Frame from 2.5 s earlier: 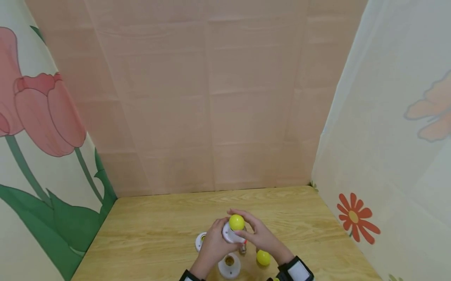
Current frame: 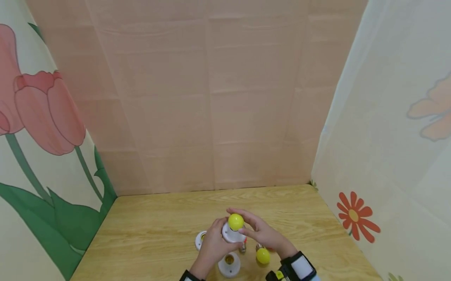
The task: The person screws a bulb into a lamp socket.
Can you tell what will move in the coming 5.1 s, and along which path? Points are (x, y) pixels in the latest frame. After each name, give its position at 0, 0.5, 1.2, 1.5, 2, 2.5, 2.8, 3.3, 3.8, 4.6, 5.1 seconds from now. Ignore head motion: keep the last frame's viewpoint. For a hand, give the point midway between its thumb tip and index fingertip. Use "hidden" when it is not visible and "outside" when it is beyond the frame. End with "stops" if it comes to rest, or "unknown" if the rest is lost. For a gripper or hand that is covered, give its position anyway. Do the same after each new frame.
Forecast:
yellow light bulb: (236, 222) (236, 222) (235, 221) (235, 221) (237, 223) (234, 221) (234, 223) (232, 220) (232, 221) (228, 219) (224, 218)
left hand: (248, 229) (249, 229) (247, 228) (248, 229) (250, 231) (247, 228) (248, 230) (247, 228) (246, 228) (243, 226) (239, 225)
right hand: (247, 219) (246, 221) (244, 216) (243, 219) (242, 222) (242, 219) (242, 222) (240, 220) (241, 220) (246, 214) (284, 198)

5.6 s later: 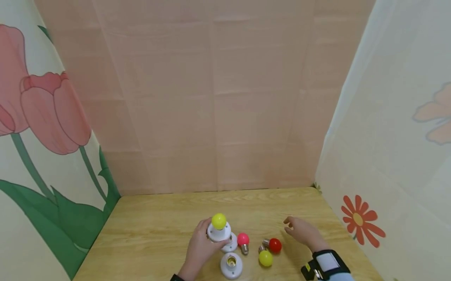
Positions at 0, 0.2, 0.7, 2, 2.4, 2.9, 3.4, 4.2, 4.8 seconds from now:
yellow light bulb: (219, 221) (207, 214) (162, 199) (157, 227) stops
white round lamp socket: (219, 232) (207, 224) (167, 205) hidden (161, 235) stops
white round lamp socket: (205, 241) (205, 241) (205, 241) (205, 241) (205, 241) (205, 241) (205, 241) (206, 235) (219, 205)
left hand: (233, 228) (220, 221) (179, 205) (192, 220) (204, 247) (204, 257) (216, 222) (218, 238) (229, 206)
right hand: (297, 227) (296, 228) (296, 229) (293, 229) (293, 233) (291, 236) (291, 237) (289, 236) (288, 235)

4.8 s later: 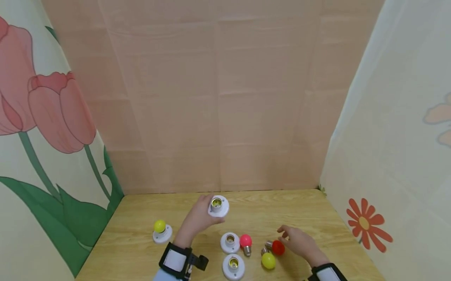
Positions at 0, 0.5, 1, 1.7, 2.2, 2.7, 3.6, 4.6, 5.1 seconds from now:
white round lamp socket: (218, 206) (223, 216) (226, 219) (227, 222) (230, 224) (227, 227) (230, 227) stops
yellow light bulb: (268, 261) (268, 261) (264, 259) (259, 248) (233, 206) (230, 215) stops
left hand: (232, 207) (236, 217) (239, 220) (240, 223) (248, 224) stops
right hand: (291, 237) (287, 241) (275, 258) (269, 249) (241, 206) (237, 214) (239, 214) (240, 210) (241, 214)

